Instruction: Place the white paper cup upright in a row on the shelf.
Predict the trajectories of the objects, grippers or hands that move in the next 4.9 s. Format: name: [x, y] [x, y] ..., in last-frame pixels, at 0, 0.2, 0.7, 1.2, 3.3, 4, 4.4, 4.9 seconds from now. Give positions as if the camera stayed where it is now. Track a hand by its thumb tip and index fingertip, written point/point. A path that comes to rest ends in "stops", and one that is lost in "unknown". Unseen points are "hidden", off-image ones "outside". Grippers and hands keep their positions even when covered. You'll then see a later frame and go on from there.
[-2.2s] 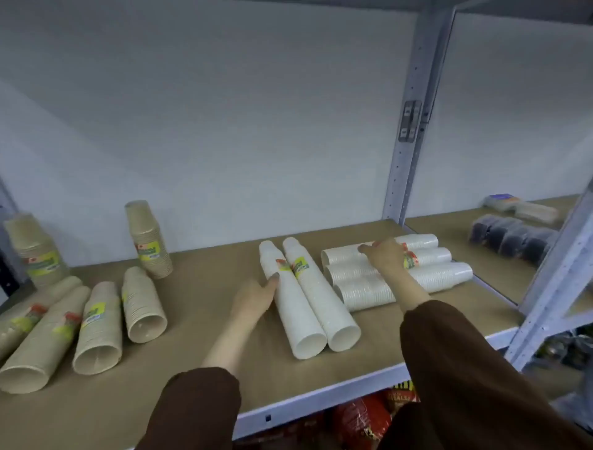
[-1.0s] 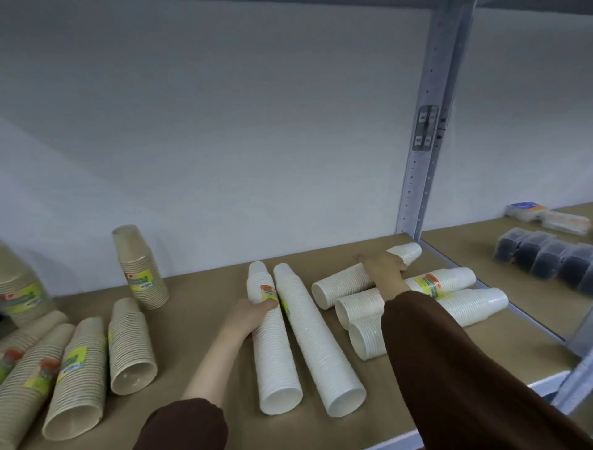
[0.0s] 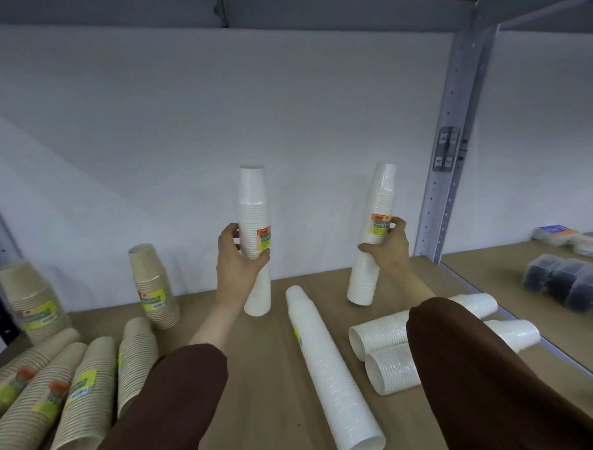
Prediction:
tall sleeve of white paper cups: [255, 241] [252, 250] [248, 250] stops
tall sleeve of white paper cups: [326, 366] [326, 366] [326, 366] [326, 366] [321, 324] [313, 268] [308, 267] [305, 266]
tall sleeve of white paper cups: [412, 325] [412, 325] [412, 325] [412, 325] [409, 292] [423, 260] [427, 258] [421, 260]
left hand: [269, 250]/[242, 225] [267, 258]/[239, 233] [259, 262]/[236, 240] [259, 264]/[235, 240] [321, 280]/[307, 287] [323, 267]/[297, 247] [317, 265]/[291, 246] [317, 288]/[290, 269]
right hand: [359, 247]/[387, 222] [355, 248]/[382, 219] [353, 255]/[377, 238] [349, 259]/[374, 241] [411, 267]/[447, 255] [410, 265]/[433, 225] [413, 265]/[440, 226] [403, 278]/[420, 257]

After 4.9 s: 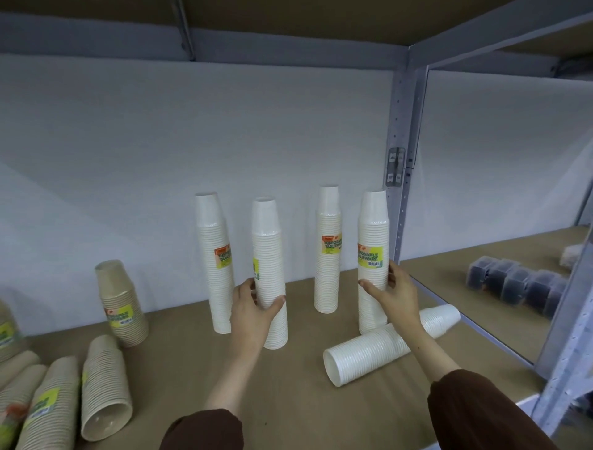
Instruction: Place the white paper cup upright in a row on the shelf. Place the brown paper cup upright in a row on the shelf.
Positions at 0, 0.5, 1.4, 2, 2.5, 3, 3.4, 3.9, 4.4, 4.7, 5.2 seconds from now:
tall sleeve of white paper cups: [391, 343] [391, 343] [391, 343] [393, 355] [411, 344] [427, 294] [412, 292] stops
short sleeve of brown paper cups: [52, 405] [52, 405] [52, 405] [52, 405] [52, 405] [52, 405] [52, 405] [52, 405] [52, 405] [52, 405] [73, 416]
left hand: [282, 294]/[258, 278] [285, 306]/[257, 287] [267, 376]/[254, 370] [265, 384]/[256, 379] [265, 385]/[256, 380] [264, 386]/[255, 382] [265, 386]/[256, 382] [260, 388]/[254, 386] [167, 400]/[168, 388] [60, 403]/[44, 385] [69, 407]/[27, 407]
right hand: [359, 281]/[374, 261] [363, 283]/[378, 265] [400, 333]/[415, 324] [375, 328]/[396, 343] [393, 327]/[415, 334] [408, 320]/[434, 296] [395, 327]/[420, 305] [390, 375]/[393, 367] [249, 373]/[248, 365] [153, 377]/[163, 363] [85, 391]/[109, 397]

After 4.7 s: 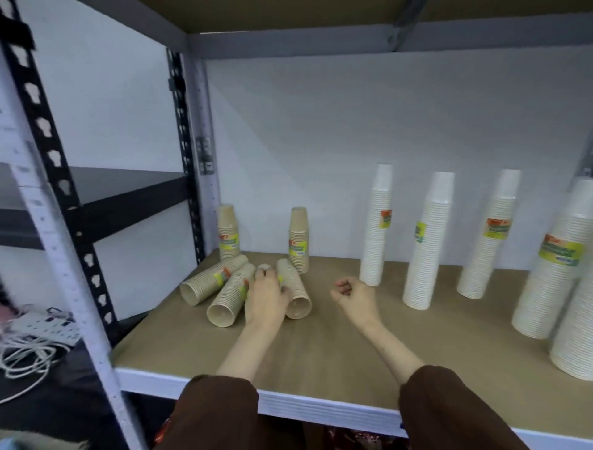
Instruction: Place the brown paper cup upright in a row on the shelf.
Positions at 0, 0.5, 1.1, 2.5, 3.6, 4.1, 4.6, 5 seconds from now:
short sleeve of brown paper cups: [294, 289] [296, 288] [321, 280] [357, 271] stops
short sleeve of brown paper cups: [264, 292] [273, 300] [292, 289] [307, 271] stops
short sleeve of brown paper cups: [232, 295] [232, 295] [232, 295] [232, 295] [234, 296] [238, 287] [243, 265] [246, 269]
short sleeve of brown paper cups: [213, 279] [213, 279] [213, 279] [213, 279] [220, 272] [216, 271] [201, 265] [199, 272]
left hand: [282, 283]/[272, 271] [280, 290]/[256, 283] [298, 285]/[282, 292] [301, 316]/[293, 311] [217, 276]/[206, 268] [218, 280]/[203, 272] [214, 282]/[188, 269] [211, 291]/[186, 275]
right hand: [331, 290]/[335, 285] [286, 285]/[300, 294] [320, 288]/[323, 287] [366, 319]/[366, 312] [233, 283]/[243, 297] [232, 280]/[246, 284] [234, 279]/[253, 260] [236, 285]/[257, 267]

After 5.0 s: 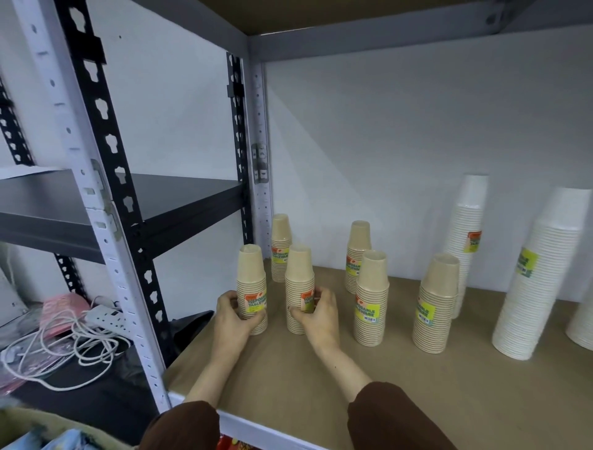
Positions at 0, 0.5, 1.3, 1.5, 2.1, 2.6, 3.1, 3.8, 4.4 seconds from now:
short sleeve of brown paper cups: [372, 299] [372, 299] [372, 299] [372, 299] [372, 299] [372, 299] [373, 299] [384, 301] [389, 302]
left hand: [264, 312]/[239, 292] [261, 337]/[241, 310] [364, 352]/[357, 334] [379, 366]/[367, 348] [378, 365]/[369, 355] [376, 361]/[368, 352] [382, 271]/[360, 241] [401, 271]/[367, 252] [397, 279]/[365, 248]
right hand: [291, 307]/[312, 288] [300, 327]/[316, 306] [426, 283]/[432, 274] [444, 270]/[462, 253] [437, 273]/[448, 250] [447, 275]/[445, 247] [434, 273]/[443, 247] [438, 274]/[439, 248] [435, 275]/[447, 248]

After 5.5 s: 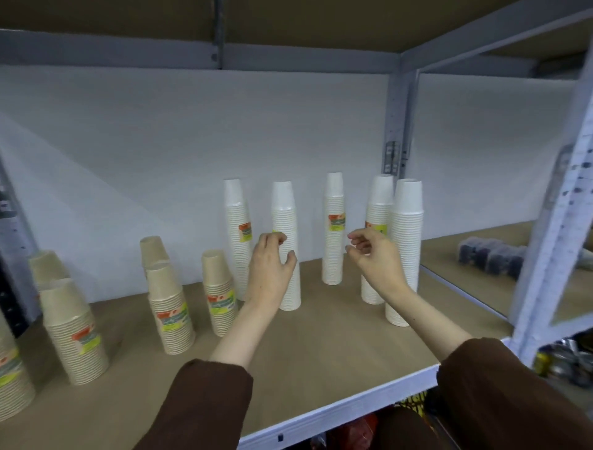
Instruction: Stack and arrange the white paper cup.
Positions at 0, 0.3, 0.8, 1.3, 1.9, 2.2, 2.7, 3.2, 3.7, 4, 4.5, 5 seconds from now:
tall sleeve of white paper cups: [286, 245] [286, 245] [286, 245] [287, 248] [290, 250] [289, 250] [291, 250] [291, 251] [294, 252] stops
left hand: [288, 249]/[282, 235] [291, 235]/[282, 219] [284, 205]/[262, 191] [290, 201]/[277, 192] [303, 202]/[277, 192] [293, 204]/[279, 192] [299, 204]/[277, 195] [296, 209]/[277, 194] [305, 208]/[276, 196] [309, 207]/[278, 197] [313, 208]/[281, 198] [309, 221]/[281, 202]
right hand: [349, 246]/[348, 235] [389, 238]/[386, 227] [419, 196]/[430, 174] [407, 197]/[412, 182] [393, 197]/[420, 182] [400, 197]/[412, 181] [392, 198]/[420, 185] [401, 207]/[414, 199] [398, 205]/[426, 195] stops

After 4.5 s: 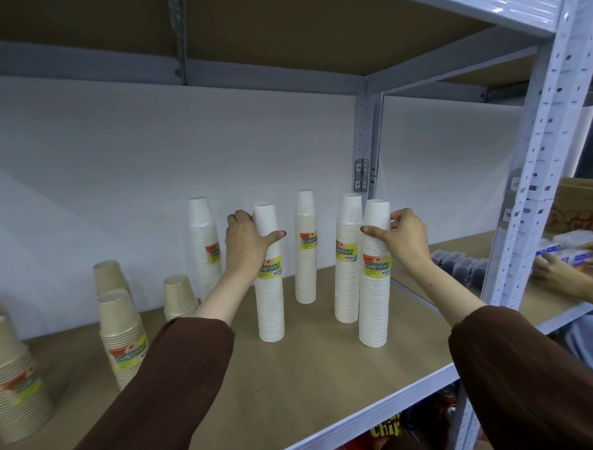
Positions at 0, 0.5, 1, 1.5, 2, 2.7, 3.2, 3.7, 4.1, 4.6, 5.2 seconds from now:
left hand: [283, 229]/[250, 218] [279, 242]/[250, 223] [261, 225]/[241, 222] [214, 217]/[202, 210] [211, 205]/[175, 198] [193, 214]/[185, 206] [207, 220]/[187, 205] [205, 219]/[191, 203] [205, 221]/[192, 206] [192, 221]/[180, 208] [220, 243]/[194, 226]
right hand: [366, 224]/[391, 214] [366, 227]/[393, 213] [373, 220]/[398, 211] [353, 209]/[361, 194] [302, 199]/[310, 181] [300, 207]/[309, 190] [305, 237]/[311, 222] [310, 304]/[316, 290] [313, 324]/[318, 315] [313, 324]/[317, 316] [280, 275]/[294, 261]

